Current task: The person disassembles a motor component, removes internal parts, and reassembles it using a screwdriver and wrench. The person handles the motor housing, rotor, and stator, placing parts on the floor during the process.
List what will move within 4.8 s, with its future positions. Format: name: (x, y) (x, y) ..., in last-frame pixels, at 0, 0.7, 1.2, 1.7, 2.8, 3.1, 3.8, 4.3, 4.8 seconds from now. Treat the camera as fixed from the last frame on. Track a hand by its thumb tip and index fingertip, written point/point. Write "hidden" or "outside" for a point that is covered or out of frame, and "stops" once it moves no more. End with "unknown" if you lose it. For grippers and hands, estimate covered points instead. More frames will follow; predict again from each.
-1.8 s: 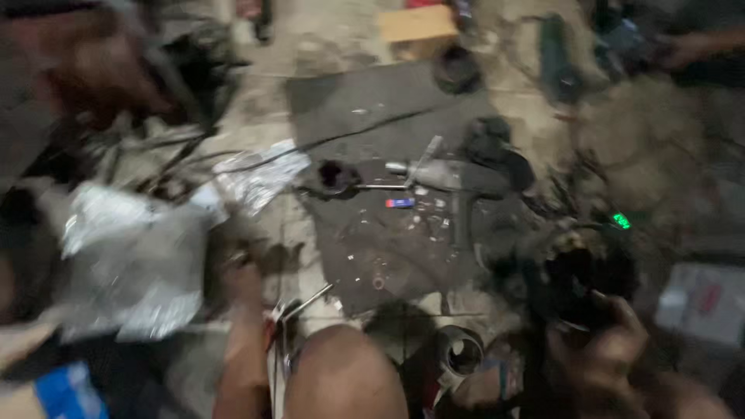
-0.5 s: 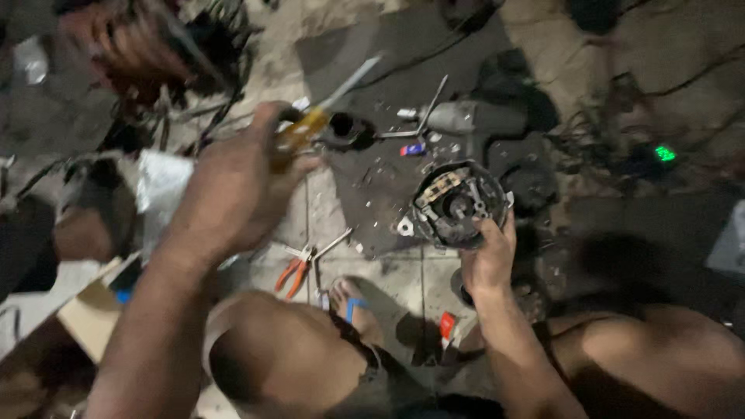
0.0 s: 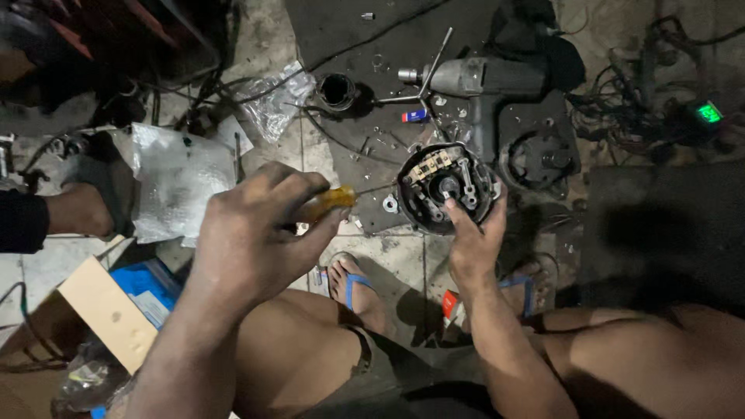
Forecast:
yellow-handled screwdriver: (347, 197) (341, 196) (345, 193) (378, 198) (365, 191) (371, 198) (369, 194) (375, 198) (368, 191)
left hand: (336, 217)/(321, 183) (337, 213)/(320, 189) (341, 197)/(318, 181) (376, 217)/(363, 198) (371, 209)/(375, 188) (365, 204)/(369, 183) (363, 190)/(359, 171) (365, 199)/(361, 191) (369, 187)/(344, 184)
right hand: (452, 202)/(477, 171) (440, 209)/(464, 178) (441, 209)/(469, 178) (449, 206)/(476, 181) (444, 210)/(468, 182) (446, 214)/(467, 188) (451, 212)/(474, 186) (451, 213)/(476, 185) (456, 211)/(489, 186)

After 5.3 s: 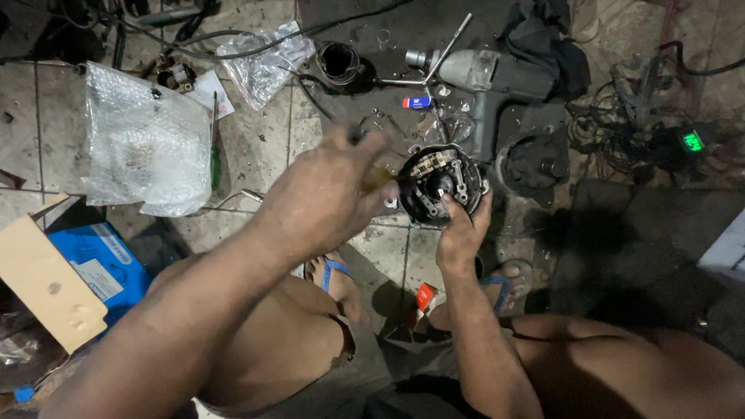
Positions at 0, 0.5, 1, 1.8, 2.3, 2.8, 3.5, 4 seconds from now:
round metal motor housing: (440, 185) (440, 187) (440, 187) (435, 186) (435, 189) (443, 187) (447, 196) (448, 204)
yellow-handled screwdriver: (377, 177) (366, 167) (370, 175) (381, 175) (388, 162) (393, 189) (382, 203) (391, 219)
left hand: (382, 191)/(372, 163) (359, 153)/(339, 152) (371, 165)/(354, 154) (377, 177)/(378, 160) (365, 188)/(384, 160) (376, 204)/(382, 197) (384, 217)/(368, 208) (367, 240)/(366, 238)
right hand: (447, 198)/(469, 172) (448, 200)/(482, 175) (446, 199)/(470, 175) (444, 201)/(459, 178) (457, 196)/(474, 177) (464, 195)/(474, 172) (468, 204)/(476, 176) (468, 215)/(476, 186)

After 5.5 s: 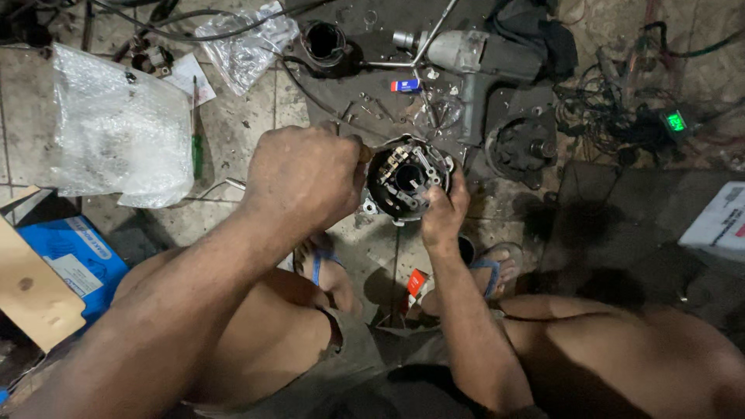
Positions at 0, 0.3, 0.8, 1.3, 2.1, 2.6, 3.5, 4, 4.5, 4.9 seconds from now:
yellow-handled screwdriver: (365, 154) (366, 159) (384, 137) (411, 134) (425, 127) (392, 128) (393, 130) (395, 132) (388, 125) (392, 122)
left hand: (350, 170)/(335, 173) (356, 171)/(337, 181) (372, 156)/(368, 113) (398, 147)/(410, 113) (412, 135)/(432, 110) (390, 134)/(366, 121) (386, 132)/(361, 130) (398, 120)/(375, 130) (384, 133)/(379, 115) (389, 135)/(380, 122)
right hand: (432, 191)/(440, 158) (428, 192)/(433, 159) (428, 188)/(438, 160) (430, 183)/(444, 158) (427, 186)/(444, 162) (427, 186)/(441, 164) (425, 185)/(436, 159) (429, 180)/(442, 157) stops

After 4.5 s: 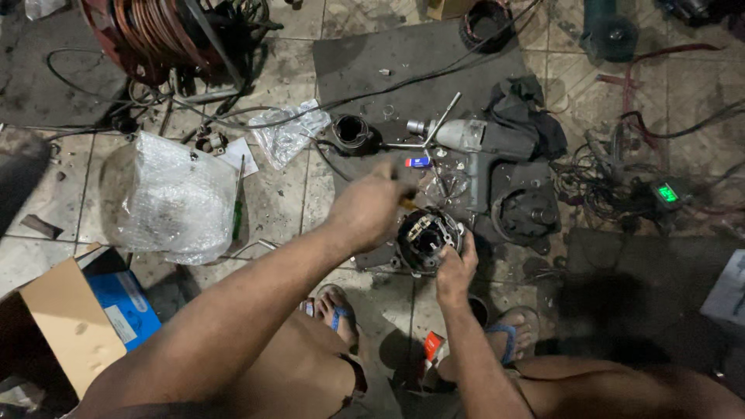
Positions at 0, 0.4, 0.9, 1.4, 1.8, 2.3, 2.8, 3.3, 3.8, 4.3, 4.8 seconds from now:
round metal motor housing: (431, 241) (433, 239) (432, 238) (431, 237) (421, 248) (419, 264) (427, 271) (423, 250) (482, 228) (495, 229) (508, 229)
yellow-handled screwdriver: (407, 204) (408, 203) (402, 205) (405, 212) (386, 222) (375, 238) (383, 254) (378, 224) (373, 197) (397, 227) (391, 219)
left hand: (404, 210)/(400, 195) (408, 212)/(401, 201) (405, 212)/(415, 198) (409, 211)/(407, 200) (381, 230)/(375, 224) (377, 244)/(361, 245) (364, 265)/(366, 263) (380, 238)/(374, 237) (360, 209)/(362, 194) (392, 218)/(395, 210) (406, 218)/(407, 206)
right hand: (446, 248)/(454, 224) (450, 247)/(455, 227) (450, 247)/(455, 225) (449, 243)/(460, 221) (442, 255)/(446, 228) (439, 259)/(443, 234) (446, 267)/(442, 246) (443, 250)/(444, 226) (491, 242)/(514, 229) (524, 241)/(531, 241) (507, 244)/(558, 237)

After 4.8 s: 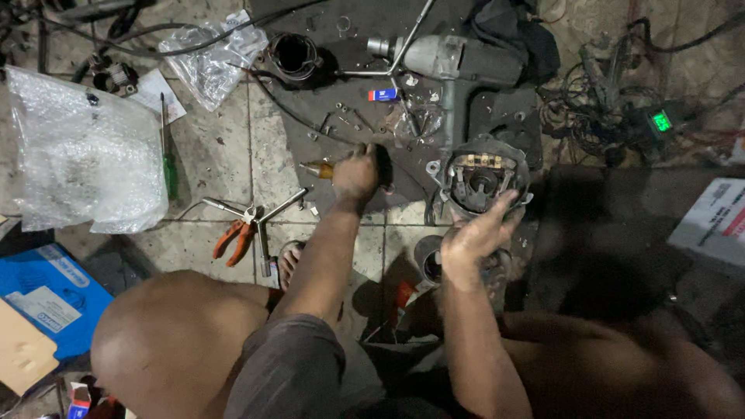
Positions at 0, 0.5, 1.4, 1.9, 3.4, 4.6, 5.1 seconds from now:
round metal motor housing: (484, 178) (472, 177) (470, 181) (434, 187) (389, 182) (371, 179) (380, 172)
left hand: (371, 160)/(371, 146) (331, 128)/(329, 124) (365, 93)/(356, 84) (360, 40)/(359, 43) (375, 221)/(374, 209) (371, 226)/(374, 223) (373, 217)/(384, 211)
right hand: (483, 197)/(540, 186) (498, 193)/(510, 192) (499, 193)/(510, 199) (459, 191)/(466, 183) (421, 191)/(423, 173) (404, 185)/(400, 172) (407, 185)/(417, 163)

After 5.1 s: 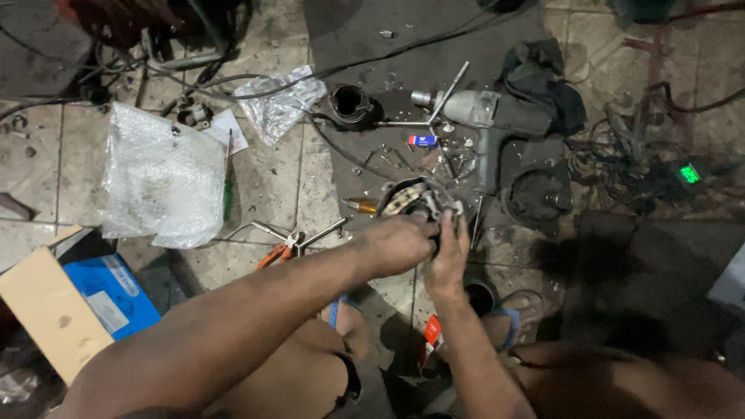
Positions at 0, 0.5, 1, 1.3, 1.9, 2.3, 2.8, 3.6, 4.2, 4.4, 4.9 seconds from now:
round metal motor housing: (419, 209) (490, 217) (460, 208) (452, 205) (451, 191) (453, 197) (447, 199) (444, 204) (434, 206) stops
yellow-handled screwdriver: (372, 209) (372, 209) (378, 213) (378, 211) (445, 237) (453, 251) (441, 242) (414, 234) (406, 231) (404, 231) hidden
left hand: (413, 249)/(423, 245) (290, 192)/(298, 181) (350, 219)/(357, 205) (352, 214)/(349, 207) (409, 247)/(401, 202) (421, 255)/(414, 210) (422, 240)/(407, 209) (402, 250)/(411, 228) (404, 254)/(428, 235) (403, 244)/(393, 231) (401, 233)/(390, 226)
right hand: (445, 222)/(454, 203) (488, 231)/(524, 220) (457, 237)/(486, 198) (447, 235)/(482, 195) (441, 222)/(478, 193) (447, 228)/(478, 195) (440, 230)/(473, 195) (443, 225)/(472, 199) (444, 210)/(452, 202) (448, 208)/(454, 202) (451, 208)/(448, 201)

